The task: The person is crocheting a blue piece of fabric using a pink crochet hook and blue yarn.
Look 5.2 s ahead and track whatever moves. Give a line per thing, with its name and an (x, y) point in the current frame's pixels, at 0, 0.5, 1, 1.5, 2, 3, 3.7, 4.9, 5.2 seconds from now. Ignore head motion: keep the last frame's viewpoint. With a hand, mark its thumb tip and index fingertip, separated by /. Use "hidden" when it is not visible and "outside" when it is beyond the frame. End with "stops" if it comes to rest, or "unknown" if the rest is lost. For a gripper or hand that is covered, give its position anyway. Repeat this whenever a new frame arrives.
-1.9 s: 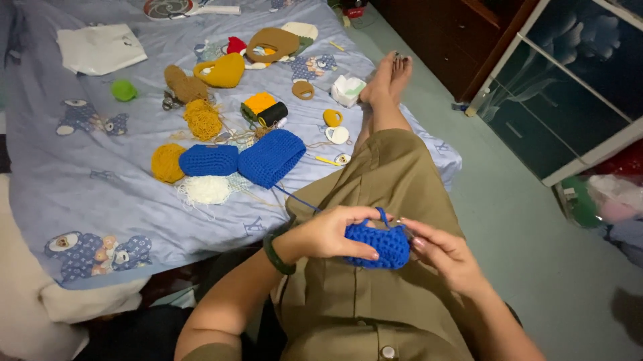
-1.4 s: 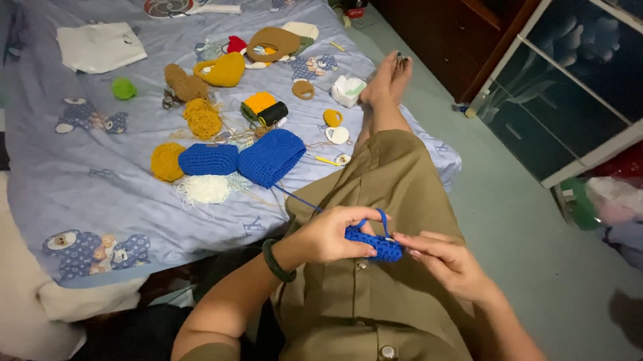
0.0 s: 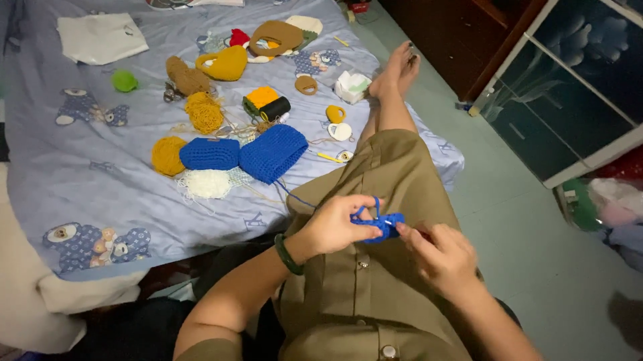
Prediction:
small blue crochet piece: (380, 227) (389, 259) (386, 251) (392, 222) (393, 238) (385, 276) (391, 258) (367, 238) (360, 207)
pink crochet hook: (410, 231) (412, 255) (405, 239) (405, 238) (407, 249) (425, 250) (403, 248) (401, 246) (386, 222)
left hand: (378, 234)/(377, 206) (383, 261)/(386, 256) (384, 253)/(376, 255) (391, 235)/(403, 218) (399, 252)/(381, 250) (376, 274)/(373, 269) (398, 266)/(381, 263) (374, 247)/(368, 239) (371, 226)/(357, 228)
right hand: (409, 238)/(403, 231) (422, 260)/(407, 238) (413, 253)/(400, 228) (415, 255)/(403, 236) (412, 261)/(407, 243) (446, 243)/(434, 246) (415, 258)/(399, 242) (424, 266)/(389, 239) (411, 253)/(387, 224)

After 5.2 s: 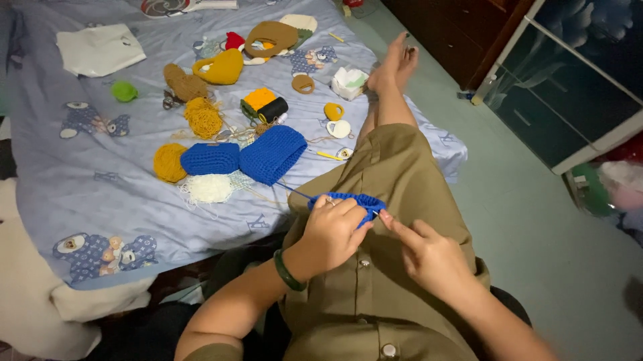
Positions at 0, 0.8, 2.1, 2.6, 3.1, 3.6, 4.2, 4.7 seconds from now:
small blue crochet piece: (357, 205) (390, 247) (379, 254) (379, 242) (385, 233) (380, 247) (380, 275) (395, 265)
pink crochet hook: (385, 219) (419, 240) (399, 251) (393, 234) (398, 233) (414, 240) (421, 257) (395, 248)
left hand: (368, 223)/(355, 226) (393, 250)/(394, 241) (369, 261)/(376, 247) (379, 246)/(364, 239) (390, 238)/(394, 223) (373, 252)/(378, 247) (368, 271)/(369, 276) (391, 273)/(379, 263)
right hand: (411, 248)/(386, 220) (443, 244)/(412, 237) (417, 266)/(394, 246) (405, 251)/(391, 229) (405, 242)/(403, 225) (428, 237)/(425, 238) (439, 252)/(427, 251) (408, 255)/(391, 246)

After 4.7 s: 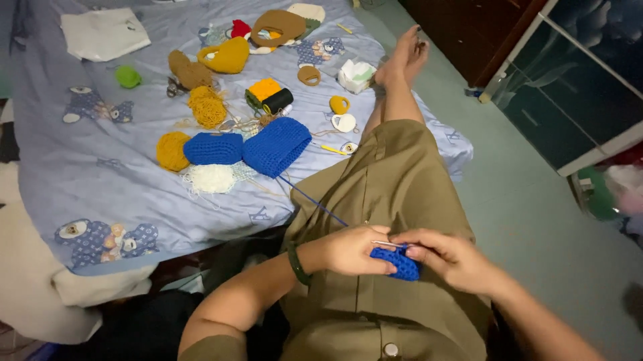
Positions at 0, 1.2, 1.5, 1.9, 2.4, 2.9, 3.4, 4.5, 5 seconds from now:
small blue crochet piece: (397, 263) (374, 205) (383, 208) (389, 246) (393, 254) (475, 204) hidden hidden hidden
pink crochet hook: (398, 246) (401, 217) (398, 208) (432, 247) (419, 240) (533, 192) hidden hidden hidden
large blue crocheted pouch: (276, 146) (276, 146) (276, 146) (276, 146) (276, 146) (276, 146) (314, 170) (289, 169) (258, 157)
left hand: (393, 271)/(381, 260) (381, 234)/(381, 221) (382, 228)/(378, 207) (378, 256)/(389, 249) (380, 254)/(387, 249) (353, 223)/(352, 213) (336, 199)/(342, 195) (288, 180)/(288, 182) (259, 194)/(260, 180)
right hand: (411, 253)/(394, 243) (424, 242)/(407, 226) (415, 228)/(399, 211) (441, 253)/(418, 243) (427, 246)/(412, 223) (543, 219)/(532, 193) (392, 77)/(412, 53) unknown

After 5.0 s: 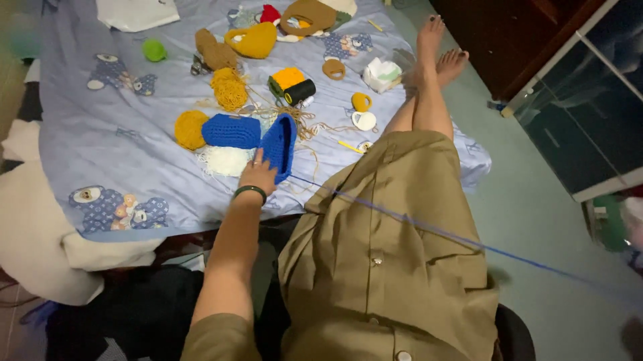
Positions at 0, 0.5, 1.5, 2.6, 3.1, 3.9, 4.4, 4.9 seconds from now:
small blue crochet piece: hidden (550, 202) (420, 265) (417, 226) (408, 237) (406, 255) (396, 271) (415, 265)
pink crochet hook: hidden (590, 186) (444, 244) (457, 224) (452, 239) (423, 241) (413, 266) (424, 254)
large blue crocheted pouch: (277, 146) (300, 160) (311, 162) stops
left hand: (274, 184)/(276, 170) (314, 214)/(317, 208) (430, 264)/(430, 249) (404, 195)/(409, 201) (393, 194)/(399, 209) (406, 256)/(406, 243) (395, 256)/(410, 256) (405, 228)/(414, 225)
right hand: (431, 24)/(434, 7) (493, 106)/(493, 88) (447, 245)/(431, 237) (427, 251)/(435, 220) (432, 253)/(430, 225) (430, 252)/(415, 233) (433, 275)/(415, 263) (441, 267)/(421, 248)

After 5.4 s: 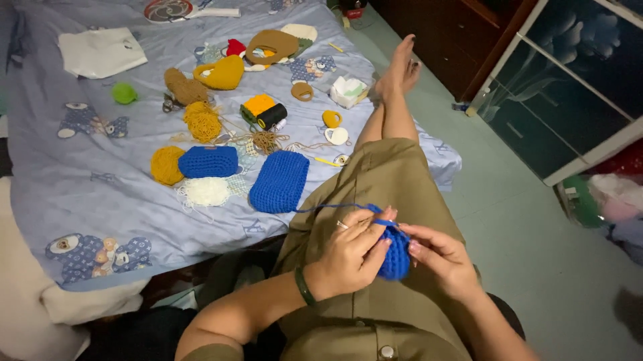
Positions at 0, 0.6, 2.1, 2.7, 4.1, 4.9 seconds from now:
small blue crochet piece: (393, 254) (375, 261) (389, 260) (377, 246) (395, 279) (389, 247)
pink crochet hook: (404, 233) (407, 248) (412, 250) (401, 246) (412, 265) (401, 245)
left hand: (386, 240)/(391, 211) (390, 258)/(380, 248) (383, 269)/(388, 258) (383, 256)/(374, 251) (377, 279)/(382, 276) (388, 258)/(388, 251)
right hand: (412, 249)/(401, 229) (427, 254)/(413, 250) (421, 261)/(408, 248) (454, 269)/(402, 245) (430, 273)/(403, 261) (415, 260)/(400, 238)

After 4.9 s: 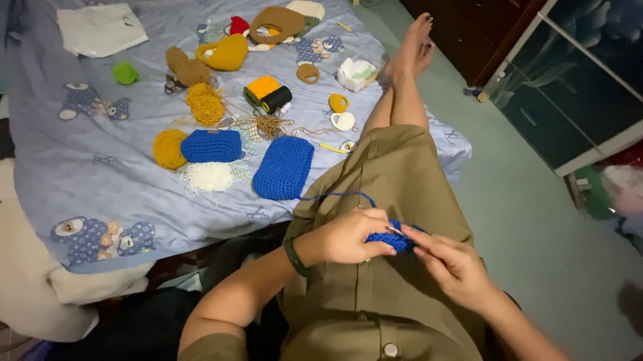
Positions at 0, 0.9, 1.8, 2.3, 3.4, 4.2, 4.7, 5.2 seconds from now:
small blue crochet piece: (394, 240) (386, 241) (371, 272) (379, 276) (387, 244) (379, 214) (360, 190) (386, 234)
pink crochet hook: (407, 238) (409, 234) (425, 258) (428, 258) (409, 238) (410, 230) (384, 202) (426, 235)
left hand: (393, 251)/(393, 244) (380, 241)/(381, 238) (379, 270)/(370, 257) (397, 279)/(376, 257) (383, 253)/(385, 244) (379, 224)/(360, 232) (378, 212)/(372, 214) (383, 235)/(382, 231)
right hand: (421, 254)/(406, 230) (427, 243)/(420, 235) (454, 259)/(432, 252) (432, 264)/(421, 254) (437, 250)/(411, 236) (430, 246)/(398, 224) (394, 223)/(387, 211) (428, 239)/(417, 233)

